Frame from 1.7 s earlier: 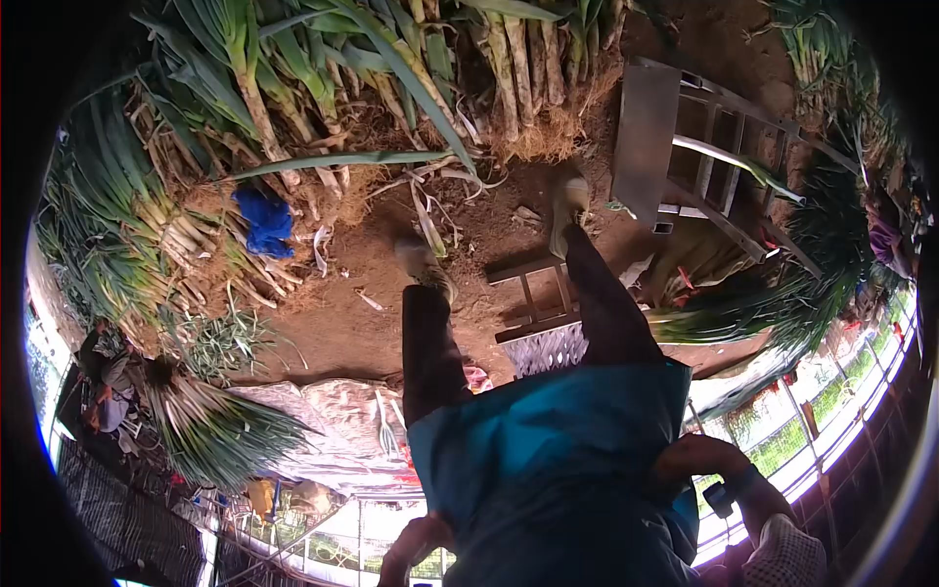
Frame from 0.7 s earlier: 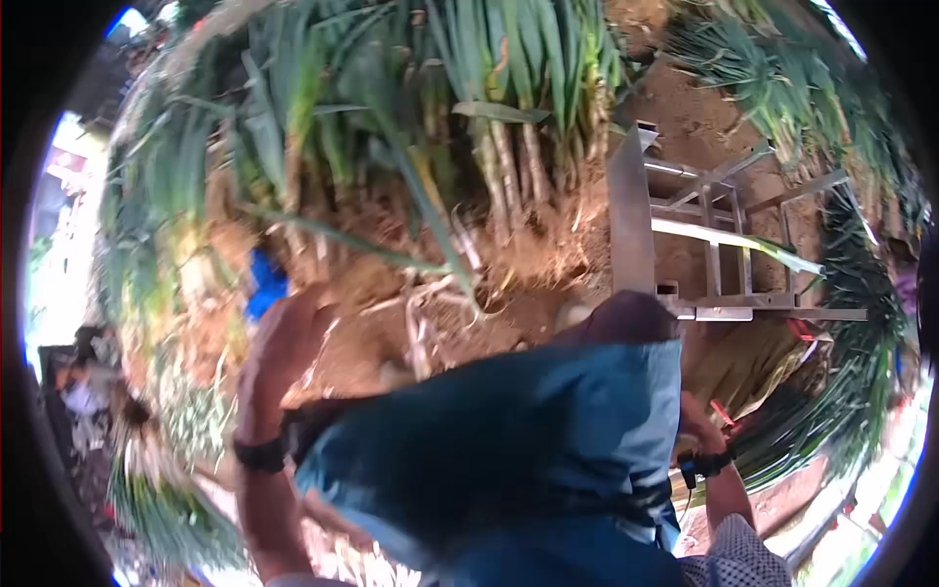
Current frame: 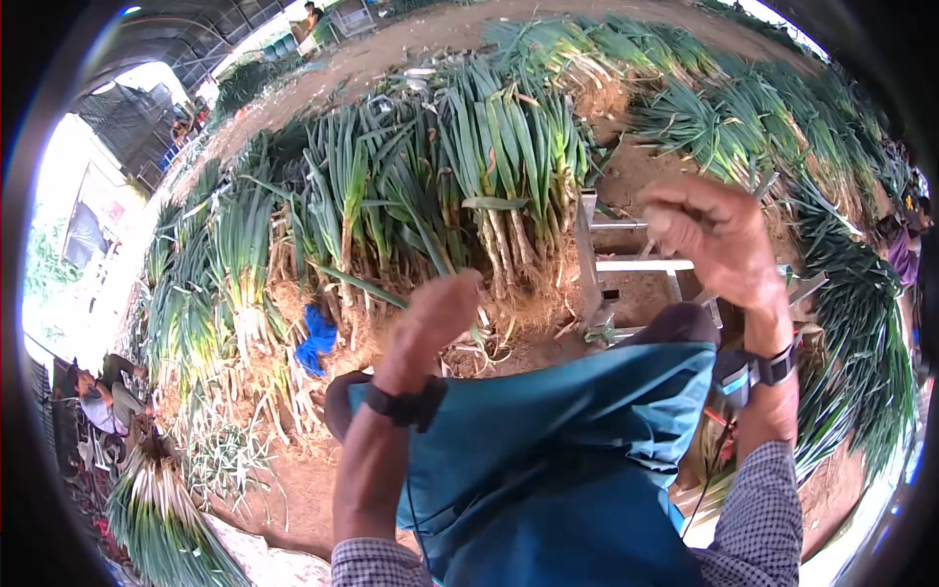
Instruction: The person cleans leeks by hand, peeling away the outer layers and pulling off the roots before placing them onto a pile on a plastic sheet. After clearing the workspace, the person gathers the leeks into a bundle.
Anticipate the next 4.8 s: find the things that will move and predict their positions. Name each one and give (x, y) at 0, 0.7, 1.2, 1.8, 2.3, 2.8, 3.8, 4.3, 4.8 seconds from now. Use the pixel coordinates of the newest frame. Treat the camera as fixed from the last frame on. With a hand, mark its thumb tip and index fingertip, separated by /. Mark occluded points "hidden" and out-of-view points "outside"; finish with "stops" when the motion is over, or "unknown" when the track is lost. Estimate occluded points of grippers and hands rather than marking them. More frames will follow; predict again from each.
long loose leek leaf: (428, 242) (428, 242) (428, 242) (429, 246) (445, 261) (457, 270) (496, 321) (337, 68) hidden
narrow loose leek leaf: (364, 288) (364, 288) (364, 288) (364, 288) (364, 288) (406, 287) (402, 343) hidden hidden
left hand: (479, 305)/(470, 303) (440, 316)/(433, 318) (483, 318)/(449, 333) (451, 272)/(451, 273) (437, 317)/(438, 308) (455, 333)/(456, 323) (481, 384)/(472, 379) (420, 169)/(415, 178) (459, 308)/(461, 316)
right hand: (651, 220)/(647, 197) (564, 213)/(560, 207) (541, 240)/(541, 231) (561, 249)/(560, 239) (560, 246)/(557, 231) (555, 259)/(557, 248) (549, 252)/(555, 248) (558, 242)/(564, 235) (555, 257)/(558, 247)

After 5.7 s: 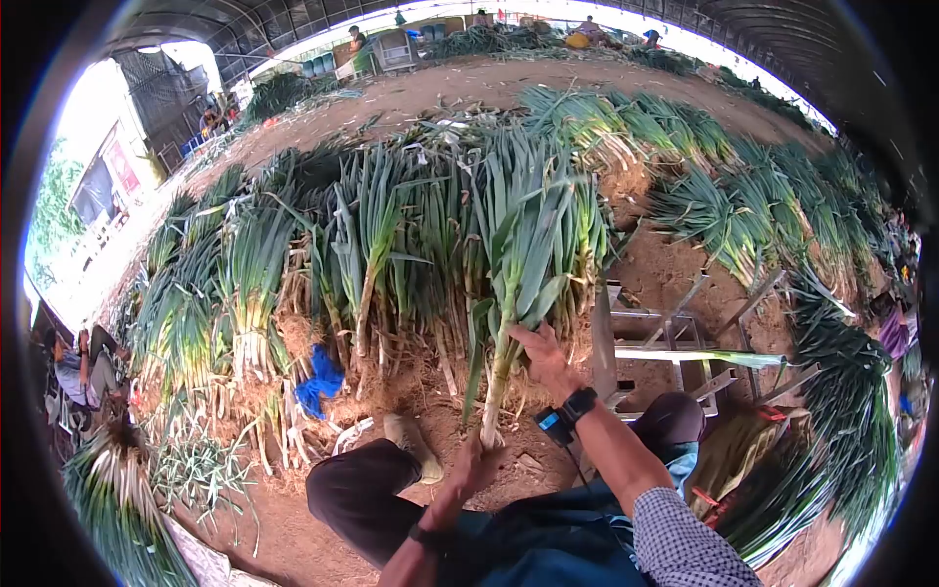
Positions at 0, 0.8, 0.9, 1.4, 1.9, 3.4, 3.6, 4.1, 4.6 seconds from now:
large leafy leek: (511, 301) (510, 328) (509, 328) (517, 324) (517, 320) (543, 330) (564, 307) (544, 271) (561, 276)
left hand: (507, 447)/(500, 447) (500, 437)/(487, 432) (499, 437)/(486, 433) (498, 437)/(482, 438) (506, 441)/(498, 439) (512, 487)/(493, 474) (531, 456)/(516, 444) (535, 323)/(536, 329) (559, 324)/(572, 347)
right hand: (509, 323)/(509, 312) (542, 300)/(547, 301) (571, 307)/(576, 309) (539, 301)/(540, 303) (563, 329)/(564, 330) (663, 216)/(643, 230) (629, 268)/(600, 262) (574, 280)/(563, 264) (596, 268)/(576, 256)

